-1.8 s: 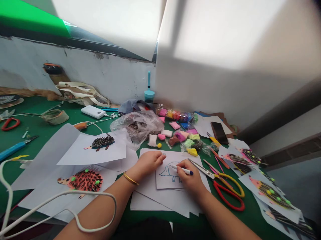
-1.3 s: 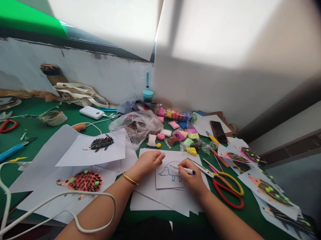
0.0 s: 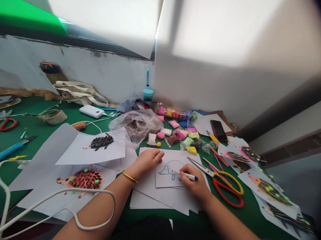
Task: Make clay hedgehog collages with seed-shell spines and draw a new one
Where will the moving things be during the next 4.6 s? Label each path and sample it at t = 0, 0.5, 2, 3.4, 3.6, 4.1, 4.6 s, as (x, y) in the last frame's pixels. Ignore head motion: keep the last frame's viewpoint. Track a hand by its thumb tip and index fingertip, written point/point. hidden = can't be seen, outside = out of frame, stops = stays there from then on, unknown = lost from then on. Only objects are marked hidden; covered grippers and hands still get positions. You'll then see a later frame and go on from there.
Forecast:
white marker pen with blue end: (186, 175) (186, 176) (183, 173) (183, 170) (187, 166) (185, 159) (192, 157)
small paper with blue hedgehog drawing: (170, 172) (170, 172) (170, 172) (170, 172) (170, 172) (171, 167) (171, 165)
right hand: (181, 173)/(181, 175) (181, 173)/(181, 176) (180, 171)/(179, 172) (180, 169)/(179, 170) (183, 165)/(182, 165) (181, 160)/(181, 155) (188, 156)/(187, 153)

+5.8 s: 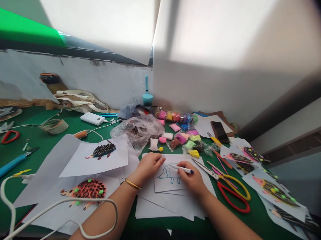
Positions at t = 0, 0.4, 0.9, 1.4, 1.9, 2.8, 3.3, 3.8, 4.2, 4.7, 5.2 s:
white marker pen with blue end: (182, 169) (179, 170) (186, 166) (181, 168) (184, 167) (182, 170) (184, 171) (184, 172) (183, 174) (184, 175) (186, 175)
right hand: (179, 168)/(177, 168) (177, 169)/(175, 168) (184, 165)/(182, 164) (179, 168)/(177, 167) (181, 167)/(179, 166) (180, 170)/(178, 170) (182, 171)/(180, 172) (183, 172)/(180, 172) (182, 174)/(179, 174) (183, 175)/(181, 176) (184, 175)/(183, 176)

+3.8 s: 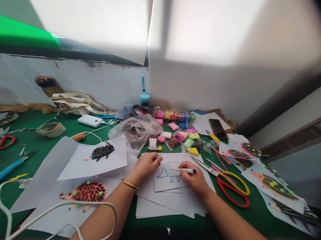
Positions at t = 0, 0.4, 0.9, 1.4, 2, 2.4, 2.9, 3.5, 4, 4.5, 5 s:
right hand: (182, 170)/(179, 171) (181, 172)/(179, 173) (183, 173)/(180, 175) (184, 173)/(182, 174) (181, 167)/(178, 166) (179, 167)/(177, 165) (180, 167)/(178, 166) (181, 168)/(179, 167) (182, 168)/(180, 168) (181, 168)/(180, 169) (183, 170)/(182, 170)

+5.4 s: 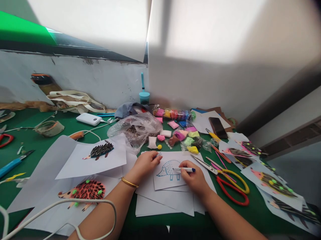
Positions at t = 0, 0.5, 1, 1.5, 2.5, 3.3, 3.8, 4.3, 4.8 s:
right hand: (182, 169)/(180, 170) (183, 169)/(181, 171) (184, 171)/(183, 172) (184, 170)/(182, 172) (181, 165)/(179, 163) (183, 165)/(180, 165) (182, 166)/(181, 166) stops

